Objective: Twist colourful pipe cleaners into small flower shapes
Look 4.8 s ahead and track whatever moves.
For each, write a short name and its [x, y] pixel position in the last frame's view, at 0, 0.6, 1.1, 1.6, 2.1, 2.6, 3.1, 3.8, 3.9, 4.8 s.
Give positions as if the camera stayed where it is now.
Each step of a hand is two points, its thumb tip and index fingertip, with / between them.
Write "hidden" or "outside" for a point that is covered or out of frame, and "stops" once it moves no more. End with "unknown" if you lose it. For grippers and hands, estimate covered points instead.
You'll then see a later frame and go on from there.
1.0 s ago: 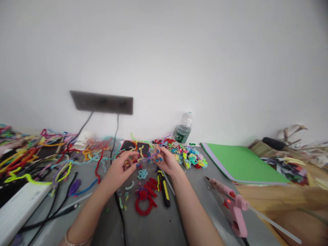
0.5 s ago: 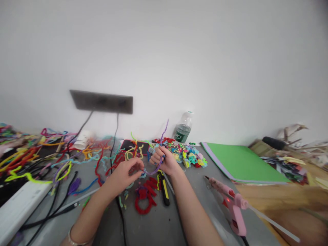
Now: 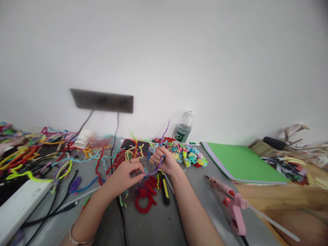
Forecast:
purple pipe cleaner: [162, 154] [154, 159] [168, 134] [157, 136] [156, 136] [158, 136] [164, 133] [157, 137] [157, 137] [159, 135]
pair of translucent glue sticks: [170, 184] [170, 184] [170, 184] [170, 184] [166, 173] [157, 154] [155, 151] [147, 155] [146, 157] [120, 158]
left hand: [143, 174]/[142, 177] [144, 174]/[137, 182] [141, 169]/[143, 171] [141, 169]/[142, 173] [141, 169]/[141, 173] [148, 173]/[153, 167] [140, 165]/[146, 164] [137, 161]/[143, 156] [137, 162]/[143, 157] [131, 153]/[130, 155]
right hand: [157, 146]/[163, 157] [161, 139]/[165, 152] [168, 139]/[167, 147] [160, 165]/[161, 160] [160, 160]/[162, 162] [156, 143]/[155, 145] [163, 138]/[160, 142] [157, 142]/[154, 146] [158, 142]/[155, 146] [164, 138]/[159, 144]

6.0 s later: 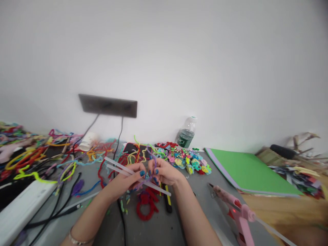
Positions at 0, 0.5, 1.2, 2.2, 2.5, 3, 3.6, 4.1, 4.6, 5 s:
purple pipe cleaner: [154, 164] [149, 167] [140, 159] [151, 163] [152, 160] [154, 162] [143, 160] [148, 156] [151, 170] [148, 170]
pair of translucent glue sticks: [135, 176] [134, 180] [118, 168] [131, 176] [121, 165] [126, 177] [127, 168] [130, 170] [130, 178] [129, 177]
left hand: [146, 171]/[142, 179] [149, 182]/[143, 179] [130, 157]/[127, 157] [137, 177]/[139, 171] [135, 157]/[136, 156] [144, 180]/[144, 179] [137, 161]/[135, 163] [138, 164]/[137, 165] [145, 179]/[141, 178] [143, 175]/[140, 174]
right hand: [153, 171]/[151, 173] [147, 163]/[149, 166] [142, 160]/[143, 161] [142, 167]/[148, 168] [141, 162]/[144, 165] [147, 168]/[152, 168] [142, 159]/[145, 165] [148, 154]/[150, 157] [153, 161]/[155, 162] [149, 160]/[149, 162]

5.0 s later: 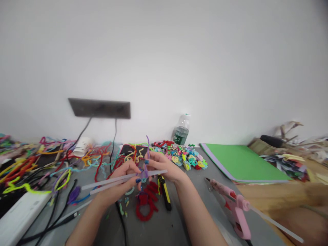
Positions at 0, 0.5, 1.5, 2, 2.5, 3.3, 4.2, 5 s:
purple pipe cleaner: [145, 171] [141, 165] [142, 170] [142, 167] [140, 166] [141, 170] [132, 159] [140, 173]
pair of translucent glue sticks: [126, 180] [117, 167] [117, 168] [119, 166] [119, 165] [127, 169] [116, 163] [127, 171]
left hand: [140, 177]/[137, 175] [135, 166]/[134, 165] [138, 166]/[137, 165] [135, 163]/[136, 161] [136, 163]/[135, 162] [141, 171]/[138, 170] [127, 158]/[125, 156] [138, 174]/[135, 172]
right hand: [145, 160]/[145, 162] [144, 165]/[143, 163] [137, 165]/[141, 163] [139, 163]/[141, 162] [135, 162]/[137, 163] [140, 166]/[143, 164] [135, 162]/[132, 163] [141, 169]/[145, 169]

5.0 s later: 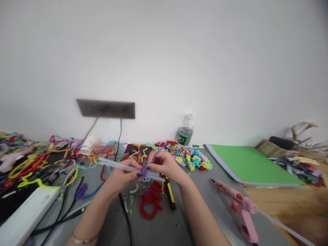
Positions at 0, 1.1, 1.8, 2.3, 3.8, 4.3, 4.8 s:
purple pipe cleaner: [144, 172] [140, 161] [139, 166] [136, 157] [140, 161] [141, 162] [141, 167]
pair of translucent glue sticks: [131, 169] [119, 166] [130, 166] [117, 164] [124, 164] [124, 164] [128, 160]
left hand: [142, 173]/[139, 171] [137, 161]/[137, 161] [136, 166]/[133, 165] [133, 158]/[131, 157] [138, 160]/[136, 159] [138, 161]/[135, 159] [139, 162]/[133, 159]
right hand: [145, 167]/[149, 168] [144, 160]/[145, 163] [144, 160]/[144, 162] [139, 160]/[138, 159] [142, 160]/[142, 160] [144, 162]/[143, 158] [143, 169]/[138, 164]

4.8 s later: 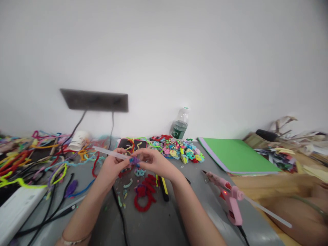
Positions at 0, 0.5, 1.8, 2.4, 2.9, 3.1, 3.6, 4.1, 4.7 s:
purple pipe cleaner: [134, 162] [134, 165] [131, 158] [132, 162] [132, 162] [132, 163] [138, 168] [149, 161] [143, 163]
pair of translucent glue sticks: [120, 156] [127, 159] [118, 152] [116, 156] [124, 158] [124, 158] [123, 157] [115, 152] [132, 170]
left hand: [133, 157]/[126, 154] [136, 160]/[129, 157] [129, 153]/[124, 151] [132, 157]/[126, 156] [132, 155]/[128, 154] [131, 155]/[127, 153] [131, 155]/[126, 153] [125, 152]/[120, 151] [131, 158]/[128, 162]
right hand: [136, 164]/[132, 159] [134, 167]/[137, 164] [135, 158]/[134, 156] [133, 161]/[133, 158] [132, 163]/[134, 160] [133, 164]/[136, 162] [136, 165]/[139, 165] [147, 160]/[151, 159] [142, 162]/[145, 160]

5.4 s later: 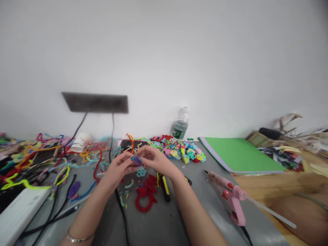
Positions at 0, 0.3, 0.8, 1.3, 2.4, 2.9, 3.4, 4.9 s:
left hand: [136, 157]/[136, 159] [135, 158]/[133, 158] [136, 160]/[135, 153] [137, 162]/[136, 155] [139, 162]/[137, 160] [139, 163]/[137, 161] [141, 165]/[139, 163] [137, 160]/[135, 156]
right hand: [138, 160]/[137, 157] [141, 159]/[140, 159] [144, 151]/[139, 151] [142, 155]/[138, 156] [142, 163]/[143, 166] [141, 167]/[143, 165] [144, 162]/[143, 163] [141, 155]/[139, 152]

